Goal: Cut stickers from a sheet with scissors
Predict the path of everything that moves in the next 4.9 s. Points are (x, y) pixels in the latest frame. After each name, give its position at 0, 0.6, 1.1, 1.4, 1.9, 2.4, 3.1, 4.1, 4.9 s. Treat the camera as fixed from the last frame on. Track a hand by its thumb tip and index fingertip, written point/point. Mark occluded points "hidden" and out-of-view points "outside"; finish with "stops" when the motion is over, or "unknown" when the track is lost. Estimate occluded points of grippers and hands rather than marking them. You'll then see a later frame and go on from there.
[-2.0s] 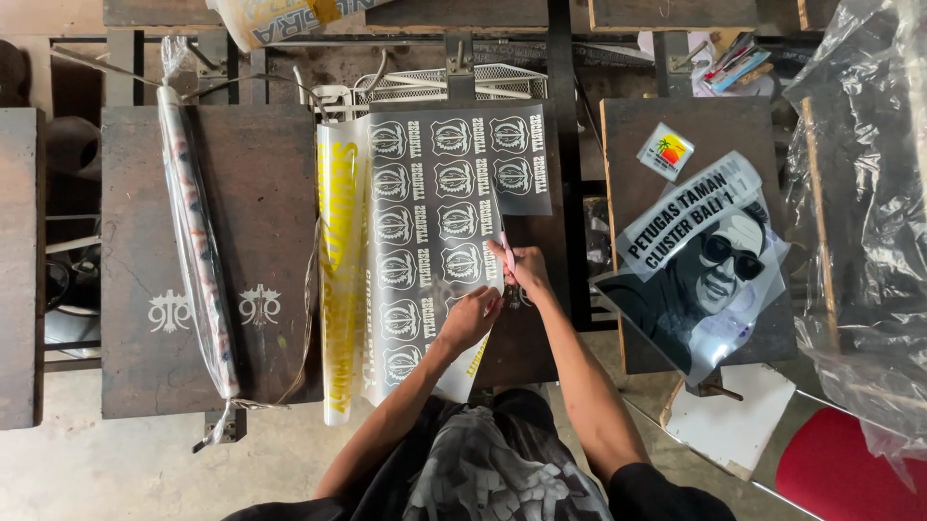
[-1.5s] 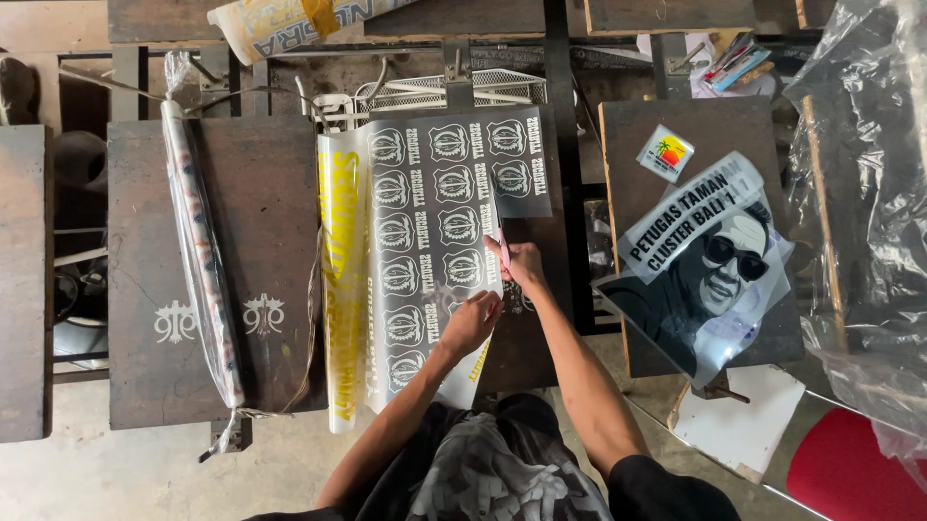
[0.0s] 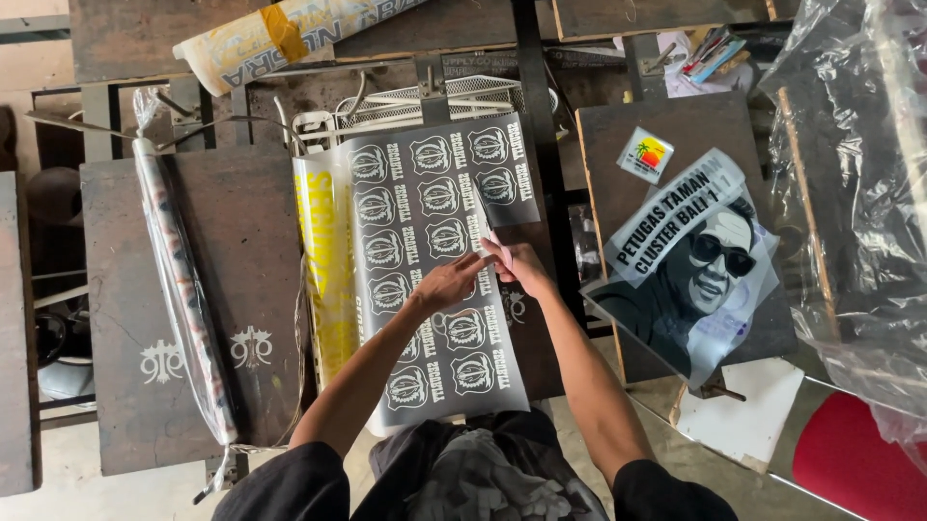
pink-handled scissors: (495, 243) (493, 238) (483, 236) (482, 236) (487, 232) (487, 244) (484, 257) (481, 238) (479, 222)
translucent sticker sheet with white and yellow security prints: (413, 269) (408, 271) (403, 270) (402, 269) (401, 272) (402, 282) (401, 295) stops
left hand: (473, 282)/(495, 262) (482, 293)/(491, 283) (480, 287)/(481, 288) (476, 287)/(478, 288) (478, 292)/(479, 292) (480, 310)/(484, 311) (478, 322)/(481, 322) stops
right hand: (478, 242)/(493, 259) (476, 243)/(494, 262) (462, 234)/(480, 260) (463, 233)/(479, 259) (463, 226)/(482, 252) (464, 243)/(484, 274) (457, 250)/(477, 279) (459, 236)/(478, 263) (456, 220)/(475, 246)

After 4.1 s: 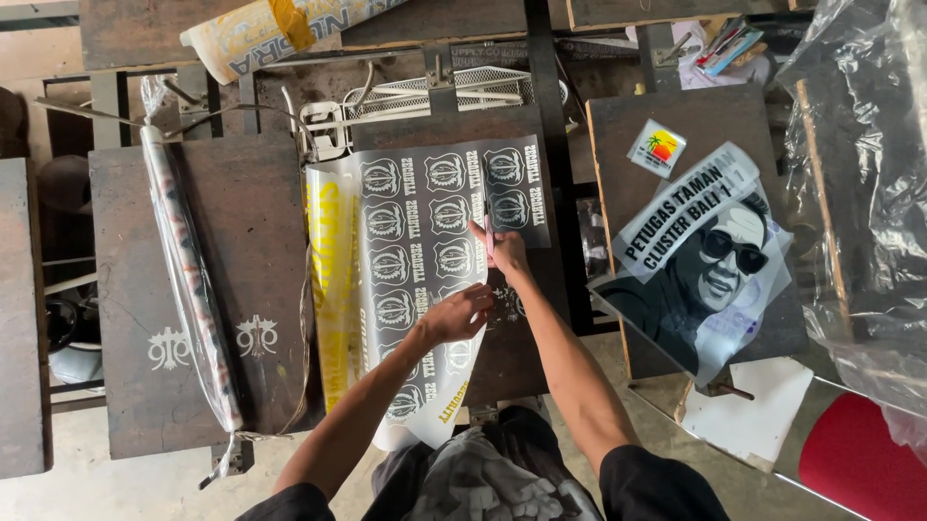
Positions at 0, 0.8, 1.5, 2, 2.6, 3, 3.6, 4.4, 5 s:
pink-handled scissors: (488, 229) (487, 212) (487, 200) (486, 195) (490, 223) (498, 227) (542, 226) (538, 225) (551, 212)
translucent sticker sheet with white and yellow security prints: (406, 287) (407, 284) (408, 286) (406, 287) (398, 281) (401, 282) (427, 274) (436, 271) (439, 282)
left hand: (484, 312)/(487, 314) (486, 311)/(486, 313) (490, 316)/(485, 316) (487, 312)/(483, 315) (480, 310)/(476, 309) (460, 311)/(465, 284) (367, 329)/(328, 303) (377, 311)/(357, 256) (399, 293)/(348, 212)
right hand: (467, 226)/(484, 254) (463, 210)/(482, 237) (464, 198)/(484, 226) (464, 194)/(483, 226) (464, 228)/(482, 243) (486, 249)/(494, 248) (524, 239)/(531, 242) (521, 237)/(527, 238) (530, 228)/(538, 227)

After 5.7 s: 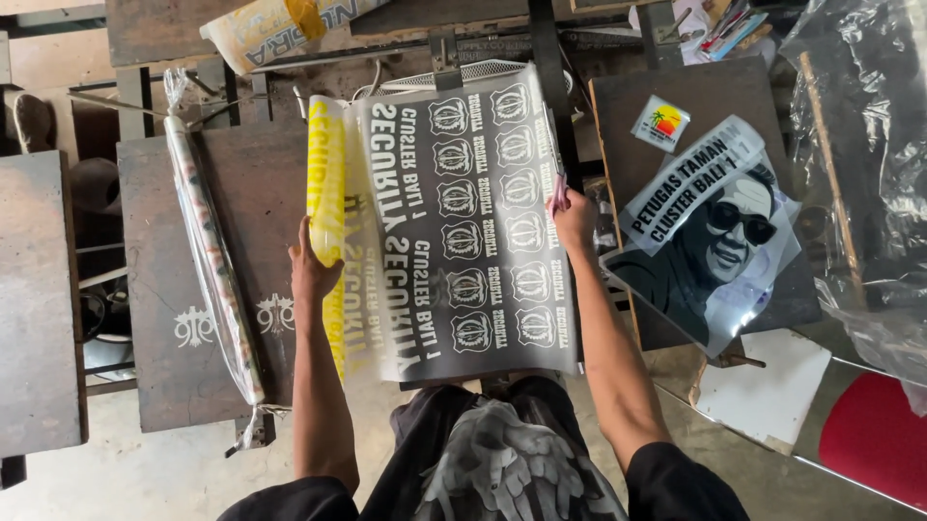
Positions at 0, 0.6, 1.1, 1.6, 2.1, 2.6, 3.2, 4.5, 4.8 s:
pink-handled scissors: (559, 185) (557, 193) (565, 201) (566, 225) (578, 218) (589, 303) (545, 414) (532, 399) (533, 402)
left hand: (342, 265)/(307, 216) (445, 290)/(441, 272) (496, 323)/(495, 279) (498, 321)/(495, 283) (507, 334)/(528, 358) (512, 341)/(514, 346) (514, 337)/(517, 341) (520, 352)/(514, 355) (518, 354)/(512, 357)
right hand: (549, 200)/(555, 205) (546, 207)/(554, 218) (553, 218)/(562, 220) (558, 247)/(565, 247) (556, 236)/(559, 233) (562, 326)/(589, 334) (530, 441)/(563, 470) (516, 407)/(533, 433) (516, 410)/(532, 437)

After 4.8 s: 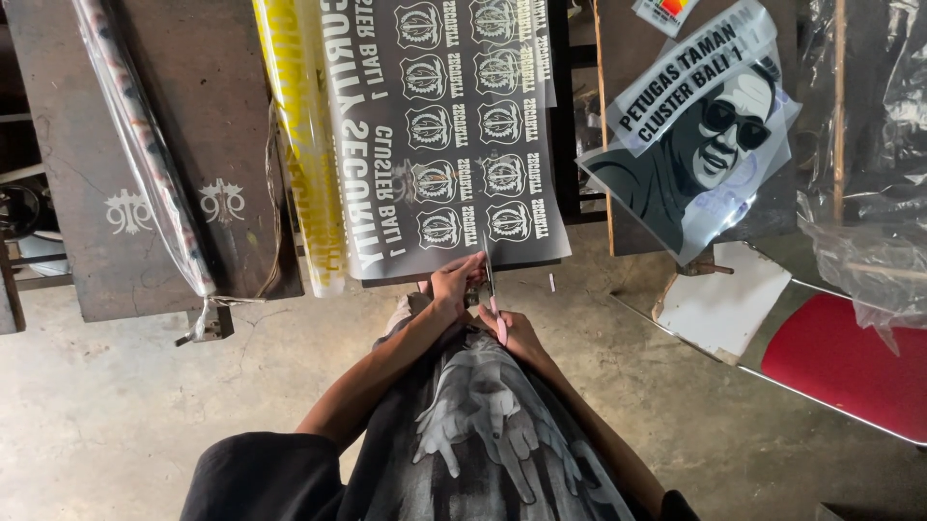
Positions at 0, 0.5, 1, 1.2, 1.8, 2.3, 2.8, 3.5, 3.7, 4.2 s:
pink-handled scissors: (494, 301) (492, 297) (493, 295) (492, 295) (491, 287) (490, 284) (489, 277) (488, 268) (489, 267) (488, 260)
right hand: (476, 307)/(492, 334) (476, 309)/(492, 334) (473, 305)/(491, 332) (471, 304)/(489, 331) (469, 299)/(489, 325) (466, 293)/(487, 321) (474, 289)/(487, 311) (474, 277)/(483, 294) (474, 275)/(485, 293) (476, 267)/(483, 283)

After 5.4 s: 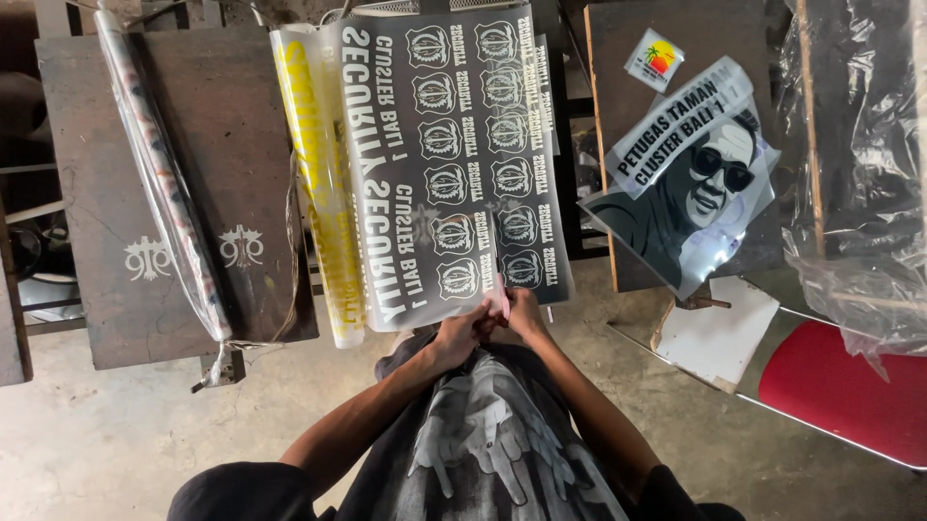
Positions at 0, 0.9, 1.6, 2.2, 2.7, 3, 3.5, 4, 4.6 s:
pink-handled scissors: (500, 284) (502, 282) (508, 276) (500, 272) (498, 269) (499, 259) (497, 252) (497, 245) (495, 234)
left hand: (490, 299)/(492, 316) (487, 276)/(497, 275) (492, 278)/(495, 277) (489, 278)/(488, 279) (485, 280)/(483, 282) (483, 278)/(481, 282) (483, 272)/(488, 273) (489, 281)/(492, 283) (485, 283)/(488, 287)
right hand: (493, 293)/(498, 308) (488, 293)/(497, 301) (497, 290)/(510, 300) (491, 283)/(499, 292) (484, 281)/(495, 292) (485, 269)/(495, 282) (481, 256)/(497, 284) (491, 248)/(500, 276) (479, 242)/(495, 267)

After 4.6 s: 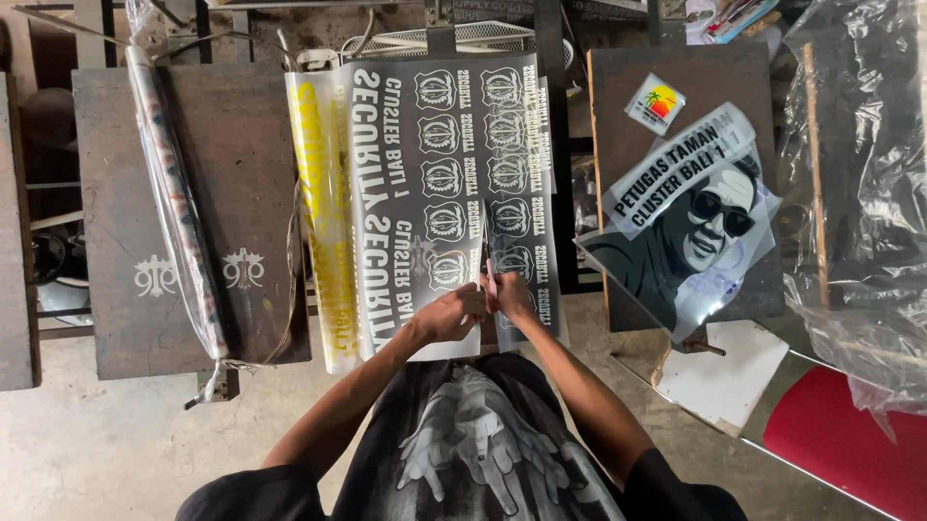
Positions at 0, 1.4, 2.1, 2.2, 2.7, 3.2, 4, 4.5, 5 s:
pink-handled scissors: (490, 269) (488, 243) (486, 236) (486, 235) (490, 236) (490, 230) (488, 210) (485, 194) (483, 181)
left hand: (476, 318)/(478, 322) (476, 323)/(479, 324) (473, 237)/(474, 236) (483, 218)/(475, 201) (476, 219)/(471, 220) (468, 221)/(467, 214) stops
right hand: (473, 276)/(488, 301) (471, 244)/(484, 264) (471, 237)/(482, 258) (469, 236)/(480, 256) (471, 239)/(487, 254) (473, 232)/(486, 250) (484, 215)/(483, 231) (475, 199)/(483, 220) (466, 186)/(477, 205)

